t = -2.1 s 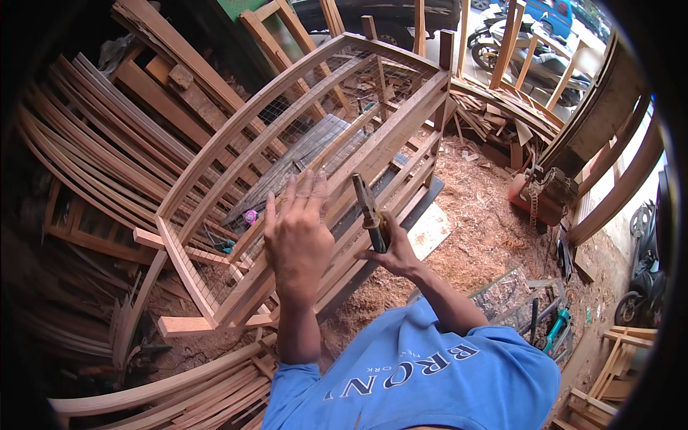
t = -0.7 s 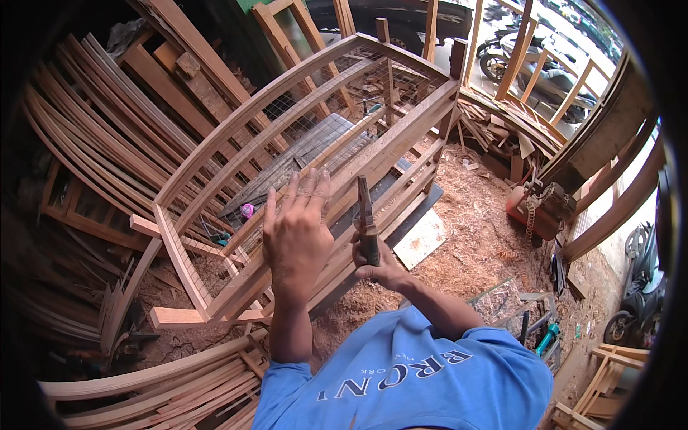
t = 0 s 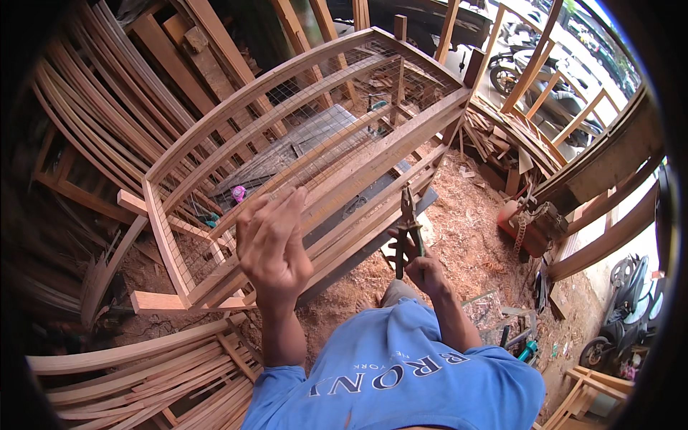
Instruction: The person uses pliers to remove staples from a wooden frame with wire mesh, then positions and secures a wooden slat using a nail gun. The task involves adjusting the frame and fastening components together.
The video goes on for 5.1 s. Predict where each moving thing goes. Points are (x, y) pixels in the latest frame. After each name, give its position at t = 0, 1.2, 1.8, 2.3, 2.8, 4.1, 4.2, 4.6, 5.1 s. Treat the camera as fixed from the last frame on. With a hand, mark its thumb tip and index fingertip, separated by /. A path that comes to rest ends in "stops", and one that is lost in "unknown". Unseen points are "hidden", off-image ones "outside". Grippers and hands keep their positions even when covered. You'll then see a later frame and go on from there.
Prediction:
green-handled pliers: (410, 228) (356, 256) (352, 256) (367, 300) (359, 268) (353, 256) (351, 257) (364, 245) (356, 275)
left hand: (296, 215)/(300, 189) (262, 251)/(272, 236) (259, 252)/(276, 242) (332, 266)/(331, 261) (343, 293)/(338, 290) (298, 229)/(291, 203) (299, 229)/(292, 203) (301, 226)/(294, 208) (292, 231)/(292, 205)
right hand: (412, 269)/(401, 228) (395, 293)/(344, 259) (388, 297)/(339, 263) (395, 334)/(367, 305) (396, 316)/(355, 283) (381, 288)/(346, 268) (387, 285)/(346, 272) (413, 245)/(349, 254) (371, 313)/(351, 280)

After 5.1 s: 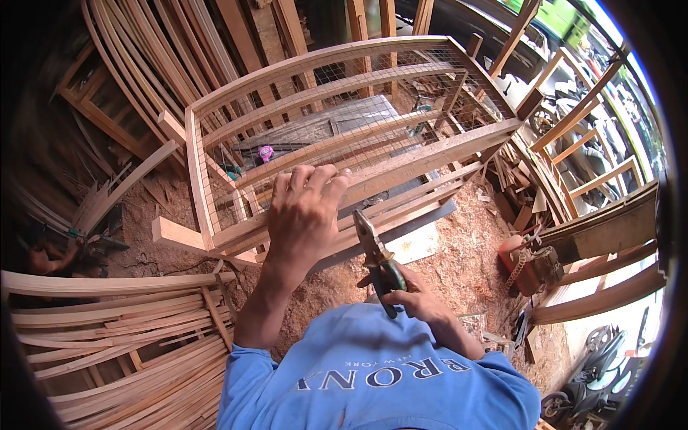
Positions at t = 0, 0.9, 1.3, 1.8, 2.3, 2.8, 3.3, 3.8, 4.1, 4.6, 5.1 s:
green-handled pliers: (378, 258) (383, 237) (392, 241) (424, 219) (368, 225) (431, 185) (383, 223) (435, 195) (429, 183) (367, 219) (428, 167)
left hand: (335, 199)/(345, 174) (339, 194)/(347, 173) (341, 192)/(345, 174) (340, 193)/(344, 175) (339, 190)/(344, 175) (331, 184)/(347, 170) (331, 185)/(352, 169) (342, 182)/(350, 167) stops
right hand: (384, 298)/(371, 262) (388, 280)/(381, 250) (390, 282)/(385, 251) (457, 249)/(432, 237) (363, 253)/(359, 224) (442, 194)/(439, 198) (373, 244)/(374, 223) (450, 216)/(443, 211) (448, 200)/(441, 199) (357, 236)/(357, 217) (441, 171)/(437, 181)

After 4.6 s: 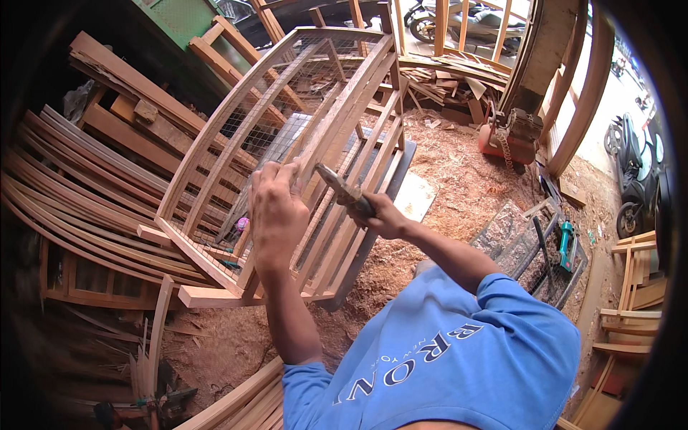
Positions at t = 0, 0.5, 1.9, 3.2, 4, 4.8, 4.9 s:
green-handled pliers: (348, 196) (347, 112) (356, 193) (356, 197) (355, 201) (343, 198) (355, 196)
left hand: (298, 177)/(296, 164) (297, 179)/(294, 165) (295, 182)/(292, 170) (293, 190)/(294, 174) (296, 185)/(295, 171) (295, 188)/(293, 172) (291, 194)/(290, 174)
right hand: (352, 215)/(340, 202) (357, 106)/(364, 117) (378, 208)/(366, 194) (377, 203)/(359, 216) (372, 210)/(354, 222) (358, 220)/(342, 217) (381, 200)/(361, 217)

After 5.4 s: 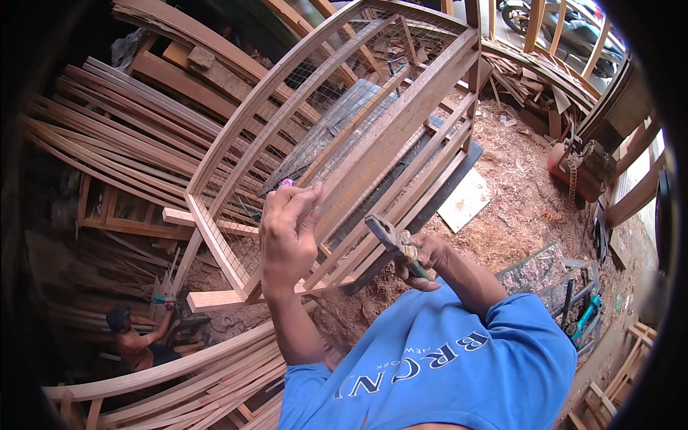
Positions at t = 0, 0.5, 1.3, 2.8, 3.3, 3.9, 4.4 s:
green-handled pliers: (401, 247) (395, 267) (386, 246) (432, 184) (460, 257) (513, 286) (509, 292)
left hand: (317, 206)/(320, 188) (270, 253)/(264, 239) (300, 251)/(288, 237) (345, 180)/(335, 160) (411, 291)/(409, 283) (363, 297)/(362, 294) (402, 251)/(404, 248)
right hand: (422, 257)/(399, 269) (405, 284)/(405, 279) (394, 272)/(385, 240) (429, 192)/(417, 199) (448, 246)/(448, 248) (489, 275)/(511, 287) (559, 302)/(555, 298)

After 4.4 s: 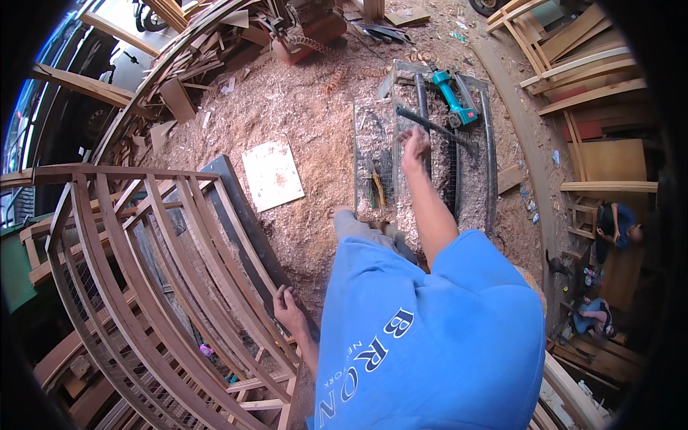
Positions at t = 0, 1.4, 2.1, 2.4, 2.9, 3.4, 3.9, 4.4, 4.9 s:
dark-handled steel hammer: (436, 128) (411, 84) (226, 270) (221, 300) (200, 303) (212, 290) (270, 327) (258, 353) (257, 343)
left hand: (286, 292)/(285, 287) (186, 362)/(170, 357) (169, 383)/(156, 352) (169, 384)/(157, 354) (174, 385)/(164, 361) (174, 382)/(164, 354) outside/(236, 425) outside/(223, 418) outside/(221, 413)
right hand: (418, 125)/(411, 126) (338, 116)/(343, 130) (225, 299)/(234, 296) (225, 316)/(228, 310) (220, 312)/(222, 313) (225, 308)/(232, 302) (272, 335)/(269, 323) (257, 350)/(253, 349) (263, 350)/(263, 341)

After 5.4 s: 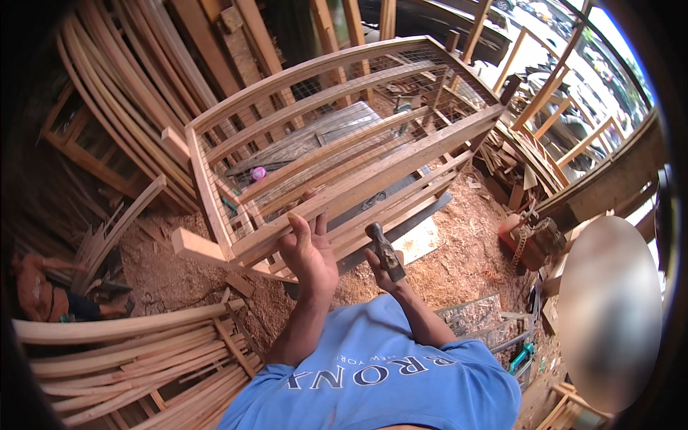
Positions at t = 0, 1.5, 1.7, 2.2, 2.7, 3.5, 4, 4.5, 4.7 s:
dark-handled steel hammer: (386, 254) (450, 327) (445, 330) (466, 326) (466, 326) (466, 326) (466, 326) (466, 326) hidden
left hand: (291, 217)/(290, 193) (314, 325)/(310, 325) (306, 345)/(302, 346) (325, 345)/(324, 347) (330, 336)/(329, 338) (324, 321)/(322, 323) (308, 305)/(311, 306) (294, 303)/(295, 302) (279, 286)/(284, 284)
right hand: (366, 253)/(370, 261) (448, 309)/(457, 312) (441, 316)/(447, 317) (441, 315)/(441, 316) (438, 330)/(441, 331) (423, 281)/(423, 281) (363, 186)/(349, 171) (389, 191)/(416, 169) (434, 206)/(444, 200)

